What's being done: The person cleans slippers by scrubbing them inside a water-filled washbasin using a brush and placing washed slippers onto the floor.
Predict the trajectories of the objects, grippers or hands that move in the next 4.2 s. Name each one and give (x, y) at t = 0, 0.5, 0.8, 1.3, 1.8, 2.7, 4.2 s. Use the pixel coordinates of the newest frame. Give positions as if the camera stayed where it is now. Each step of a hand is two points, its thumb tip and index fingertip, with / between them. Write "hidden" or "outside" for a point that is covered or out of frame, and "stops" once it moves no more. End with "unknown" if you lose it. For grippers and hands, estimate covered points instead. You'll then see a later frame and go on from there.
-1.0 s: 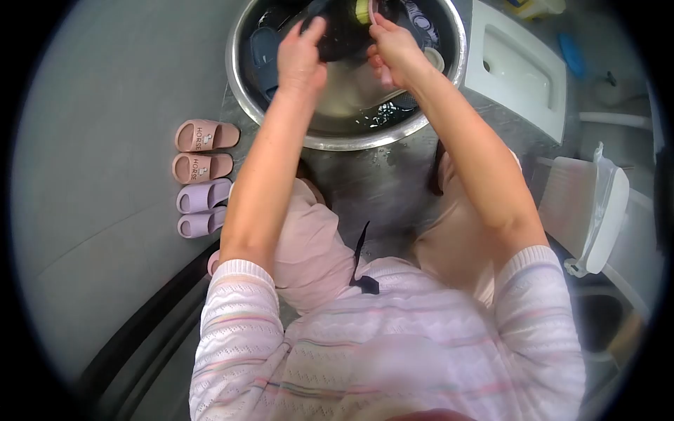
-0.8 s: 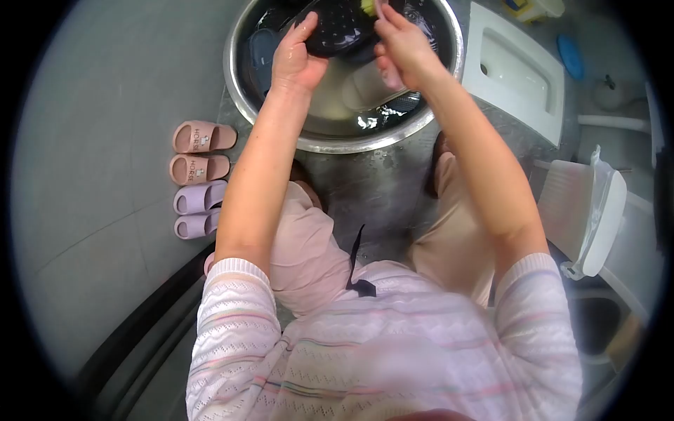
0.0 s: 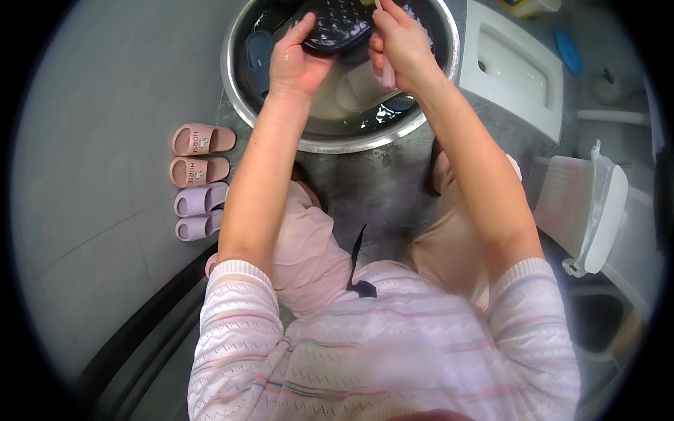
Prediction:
black slipper: (337, 25) (328, 23) (319, 22) (334, 23) (301, 27) (329, 38) (324, 75)
pink scrub brush with yellow bristles: (381, 25) (378, 27) (370, 33) (361, 29) (317, 42) (359, 41) (354, 69)
left hand: (306, 18)/(320, 6) (293, 6)/outside (281, 5)/outside (321, 22)/(314, 4) (253, 9)/(295, 5) (293, 19)/(322, 15) (309, 24)/(323, 26)
right hand: (375, 11)/outside (369, 9)/outside (360, 21)/(368, 2) (357, 26)/(360, 12) (321, 65)/(314, 38) (359, 44)/(349, 26) (349, 68)/(338, 59)

